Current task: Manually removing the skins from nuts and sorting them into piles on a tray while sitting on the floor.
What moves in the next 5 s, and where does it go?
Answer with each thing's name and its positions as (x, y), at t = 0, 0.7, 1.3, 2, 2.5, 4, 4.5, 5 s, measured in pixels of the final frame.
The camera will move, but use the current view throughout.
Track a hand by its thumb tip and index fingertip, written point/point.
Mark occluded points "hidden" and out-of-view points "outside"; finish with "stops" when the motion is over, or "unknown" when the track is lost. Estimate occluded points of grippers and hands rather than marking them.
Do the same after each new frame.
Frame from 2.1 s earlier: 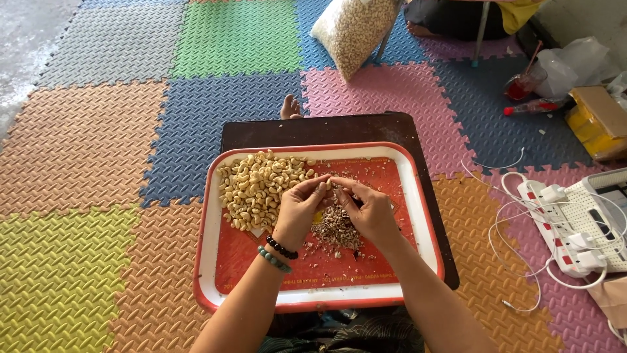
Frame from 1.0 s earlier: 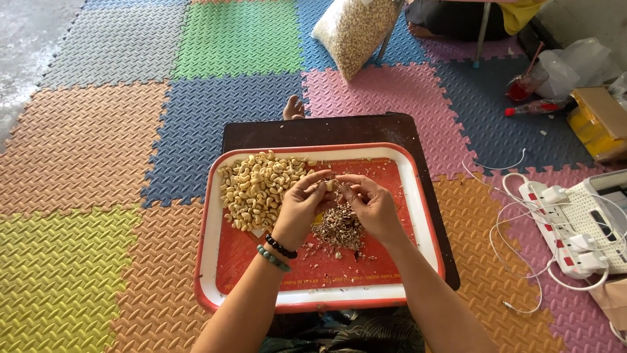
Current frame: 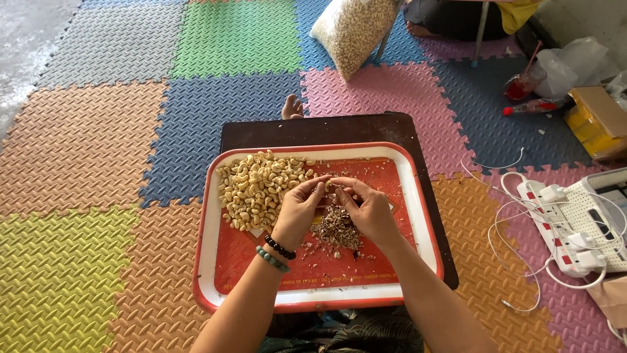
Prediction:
small black-handled peeling knife: (354, 196) (351, 198) (351, 198) (351, 198) (351, 201) (357, 197) (381, 183) (384, 209)
right hand: (337, 191)/(332, 183) (331, 194)/(327, 184) (332, 199)/(324, 191) (336, 195)/(328, 183) (333, 198)/(328, 181) (342, 192)/(335, 181) (370, 179)/(376, 151) (380, 221)/(370, 190)

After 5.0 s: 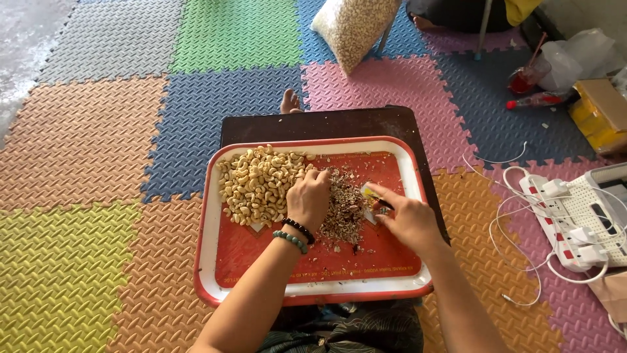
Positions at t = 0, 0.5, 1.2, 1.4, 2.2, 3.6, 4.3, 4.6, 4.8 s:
small black-handled peeling knife: (384, 203) (376, 192) (376, 185) (376, 185) (374, 187) stops
left hand: (326, 180)/(326, 177) (346, 199)/(350, 187) (341, 190)/(346, 187) (341, 194)/(345, 182) (342, 193)/(345, 185) (343, 189)/(348, 188) (343, 193)/(341, 185) (343, 195)/(341, 191) (344, 196)/(344, 191)
right hand: (380, 215)/(370, 184) (355, 202)/(359, 168) (349, 193)/(361, 158) (352, 191)/(363, 156) (352, 192)/(362, 161) (348, 195)/(360, 164) (347, 195)/(364, 156) stops

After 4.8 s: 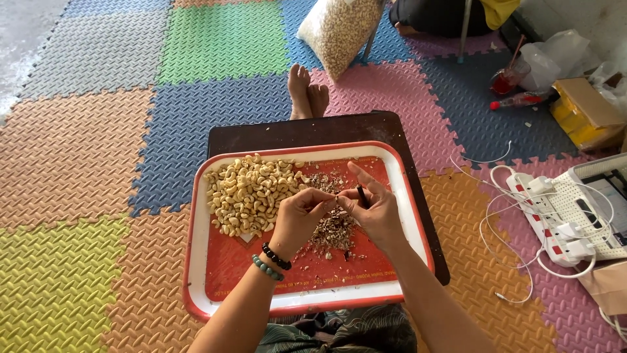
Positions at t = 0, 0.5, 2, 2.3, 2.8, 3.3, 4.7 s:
small black-handled peeling knife: (362, 196) (363, 196) (360, 198) (371, 190) (360, 200) (365, 197) (349, 209)
left hand: (333, 203)/(333, 198) (330, 197)/(332, 192) (326, 196)/(329, 192) (294, 184)/(293, 171) (321, 206)/(325, 199) (335, 206)/(339, 199) (311, 209)/(313, 206)
right hand: (339, 201)/(352, 163) (337, 200)/(353, 161) (336, 198)/(356, 159) (347, 194)/(365, 155) (349, 216)/(343, 174) (341, 208)/(352, 167) (332, 213)/(331, 177)

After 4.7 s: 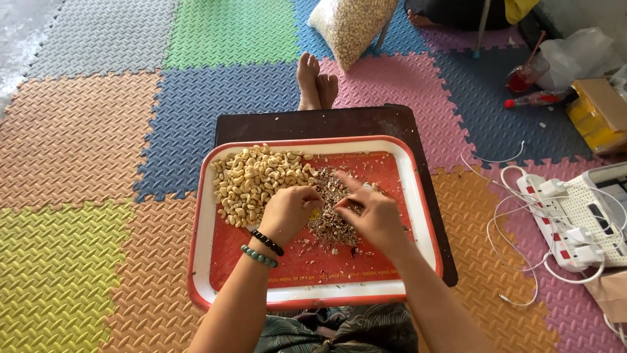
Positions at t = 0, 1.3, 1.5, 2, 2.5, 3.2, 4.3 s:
small black-handled peeling knife: (356, 205) (367, 195) (371, 193) (367, 197) (367, 199) (370, 197) (359, 201)
left hand: (317, 204)/(319, 201) (333, 194)/(335, 191) (331, 192)/(333, 188) (329, 194)/(333, 191) (330, 197)/(333, 192) (332, 196)/(334, 192) (325, 188)/(326, 179)
right hand: (338, 209)/(339, 172) (340, 200)/(357, 162) (344, 198)/(361, 159) (339, 200)/(354, 164) (339, 203)/(356, 163) (343, 201)/(362, 160) (344, 196)/(339, 177)

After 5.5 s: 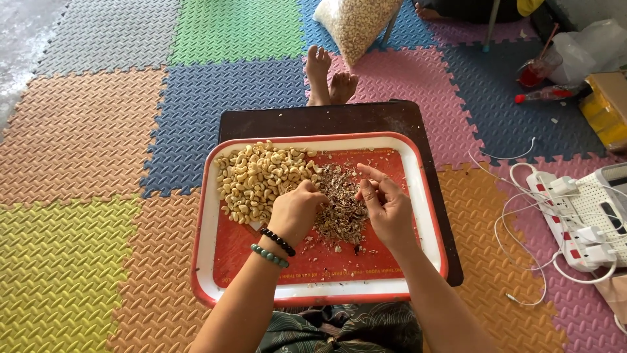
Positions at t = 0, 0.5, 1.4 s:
left hand: (320, 204)/(324, 204) (336, 191)/(333, 181) (334, 191)/(334, 184)
right hand: (363, 184)/(358, 169) (352, 192)/(345, 175) (342, 197)/(338, 187)

